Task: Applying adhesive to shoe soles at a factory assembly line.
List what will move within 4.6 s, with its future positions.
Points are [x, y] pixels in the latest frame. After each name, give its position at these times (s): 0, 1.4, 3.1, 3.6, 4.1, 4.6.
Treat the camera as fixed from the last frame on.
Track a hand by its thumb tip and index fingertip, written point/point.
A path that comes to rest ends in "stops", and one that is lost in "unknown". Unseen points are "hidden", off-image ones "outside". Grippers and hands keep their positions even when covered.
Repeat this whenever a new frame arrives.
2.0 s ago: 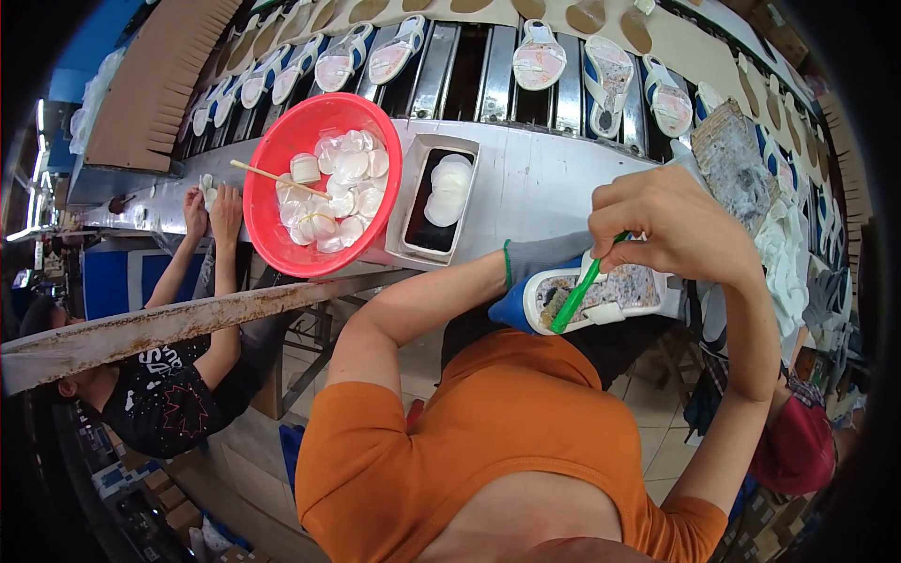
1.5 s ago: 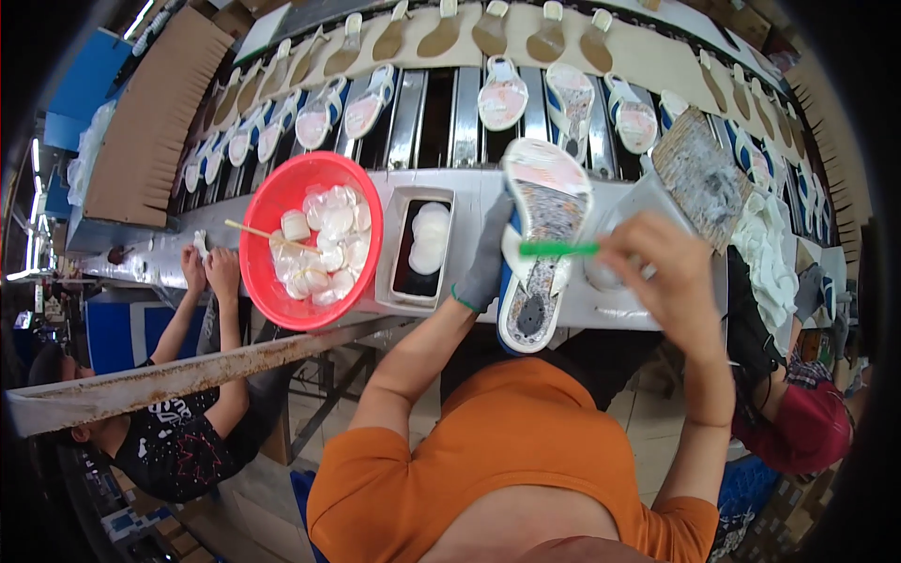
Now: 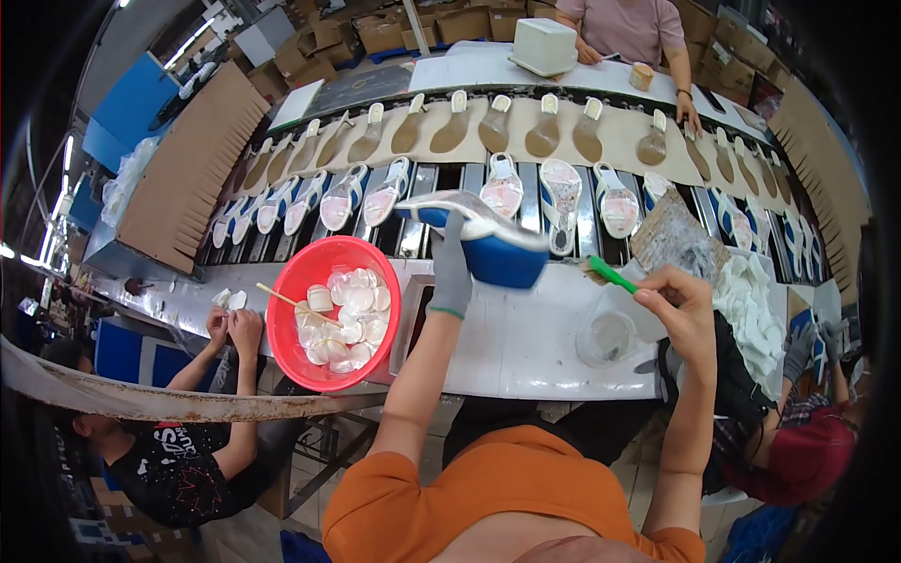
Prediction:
green-handled glue brush: [617, 279] [615, 366] [412, 199] [379, 205] [442, 209] [603, 348]
blue-lasted white sandal: [476, 236] [421, 188] stops
blue-lasted white sandal: [560, 204] [560, 204] [560, 204] [560, 204] [560, 204] [538, 207]
left hand: [458, 214]/[456, 207] [459, 217]/[483, 227] [410, 239]/[434, 223] [407, 223]/[422, 212] [466, 203]/[467, 190] [536, 165]/[518, 177]
right hand: [637, 296]/[639, 294] [623, 364]/[614, 372] [429, 206]/[425, 199] [393, 209]/[392, 209] [461, 234]/[459, 214] [591, 371]/[596, 370]

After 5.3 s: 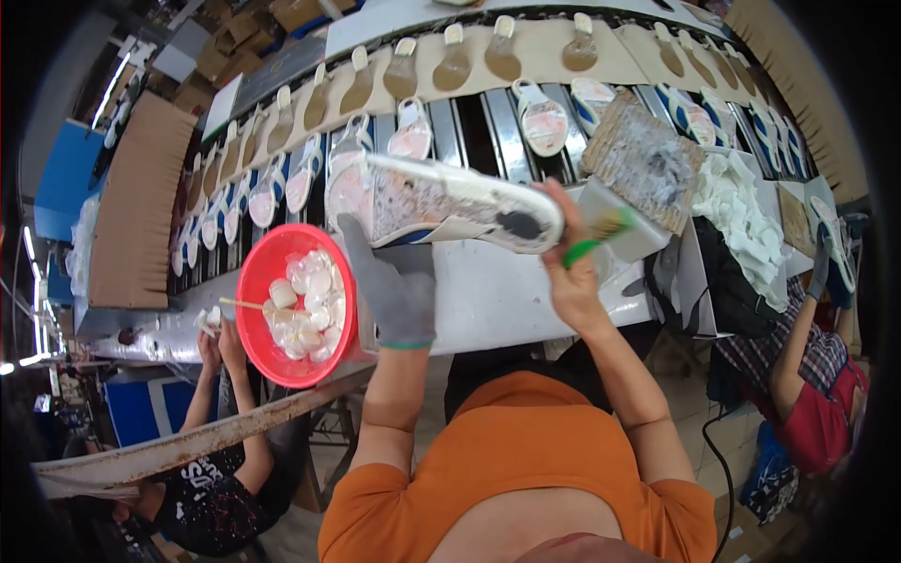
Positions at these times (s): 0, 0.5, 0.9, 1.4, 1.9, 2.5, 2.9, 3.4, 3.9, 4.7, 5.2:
green-handled glue brush: [588, 243] [604, 285] [594, 283] [591, 295] [548, 298] [547, 298] [552, 281] [544, 291] [524, 336] [485, 384] [482, 366]
blue-lasted white sandal: [439, 205] [436, 285] [484, 307] [508, 317] [513, 321] [513, 320] [514, 319] [513, 318] [514, 318] [513, 309] [496, 287]
left hand: [344, 218]/[368, 181] [480, 288]/[461, 270] [517, 319]/[495, 281] [527, 321]/[511, 286] [526, 328]/[519, 298] [519, 329]/[526, 303] [512, 330]/[527, 308] [504, 335]/[527, 317] [498, 330]/[525, 318] [512, 314]/[529, 302] [532, 323]/[522, 280]
right hand: [538, 235]/[549, 182] [609, 311]/[610, 287] [616, 305]/[615, 291] [596, 313]/[594, 301] [565, 314]/[566, 307] [568, 305]/[568, 298] [570, 288]/[573, 283] [565, 305]/[566, 298] [553, 346]/[549, 334] [534, 367]/[525, 353] [527, 355]/[520, 342]

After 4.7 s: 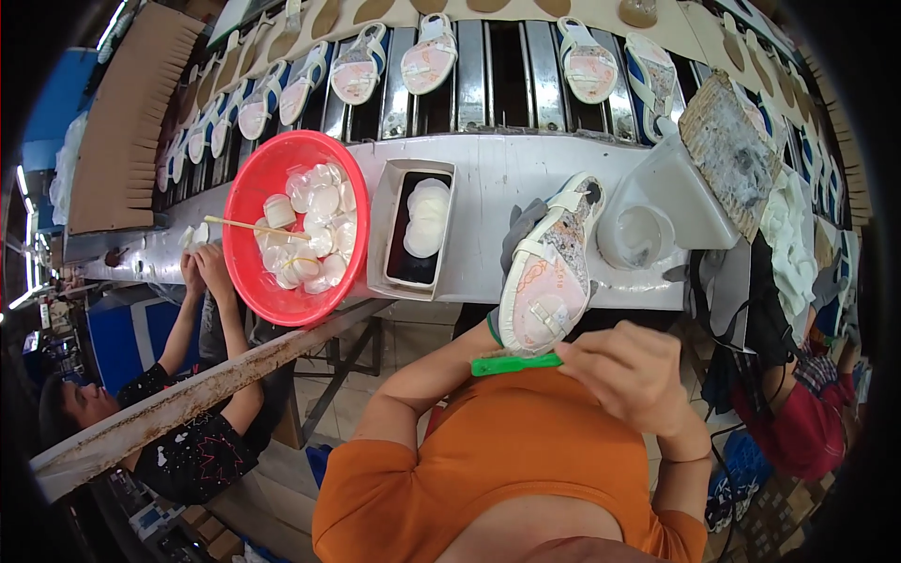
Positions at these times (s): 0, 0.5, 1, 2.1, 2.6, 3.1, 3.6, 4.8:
green-handled glue brush: [528, 362] [531, 341] [546, 311] [648, 284] [644, 233] [651, 221] [639, 248] [558, 262]
blue-lasted white sandal: [552, 265] [541, 238] [532, 210] [528, 239] [584, 254] [588, 259] [579, 255] [566, 234]
left hand: [552, 272]/[570, 261] [573, 286]/[573, 236] [545, 250]/[565, 222] [498, 203]/[533, 200] [563, 251]/[569, 208] [572, 266]/[575, 215] [558, 244]/[569, 212] [522, 218]/[539, 200]
right hand: [587, 350]/[584, 334] [585, 337]/[584, 323] [593, 314]/[595, 307] [667, 306]/[662, 303] [661, 253]/[662, 243] [671, 240]/[675, 226] [673, 258]/[678, 246] [615, 261]/[618, 250]

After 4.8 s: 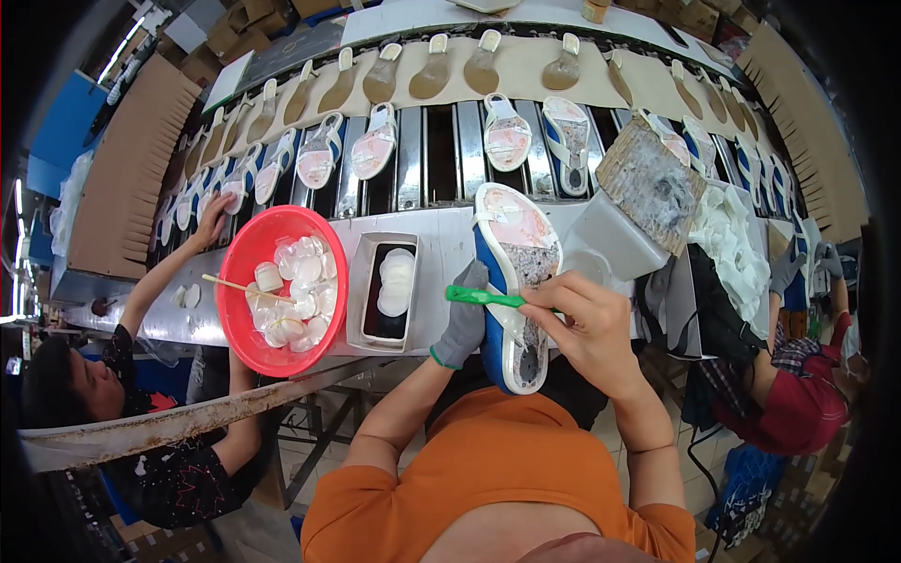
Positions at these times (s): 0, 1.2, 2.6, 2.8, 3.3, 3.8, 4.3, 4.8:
green-handled glue brush: [500, 300] [548, 303] [547, 329] [540, 332] [508, 331] [492, 345] [512, 275] [552, 244]
blue-lasted white sandal: [517, 286] [500, 273] [503, 268] [506, 274] [502, 319] [526, 346] [500, 279] [465, 250]
left hand: [476, 275]/[491, 260] [461, 248]/[487, 243] [470, 228]/[492, 233] [477, 229]/[501, 237] [507, 263]/[529, 263] [509, 286]/[528, 281] [468, 250]/[496, 244] [415, 251]/[448, 222]
right hand: [547, 292]/[549, 283] [573, 309]/[576, 300] [569, 328]/[574, 317] [564, 330]/[571, 316] [531, 314]/[533, 296] [510, 312]/[505, 299] [557, 294]/[563, 285] [579, 246]/[587, 241]

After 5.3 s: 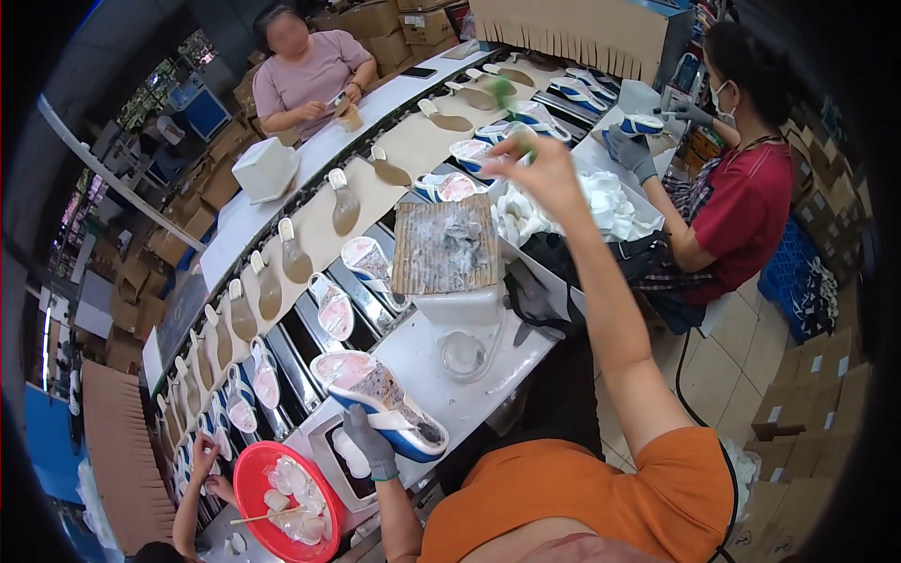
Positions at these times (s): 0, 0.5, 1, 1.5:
green-handled glue brush: [512, 115] [506, 170] [532, 123] [533, 128]
blue-lasted white sandal: [380, 403] [403, 395] stops
left hand: [351, 408]/[359, 389] [387, 385]/[382, 386] stops
right hand: [481, 181]/[492, 168] [515, 197]/[515, 185] [532, 166]/[526, 153] [537, 167]/[539, 158]

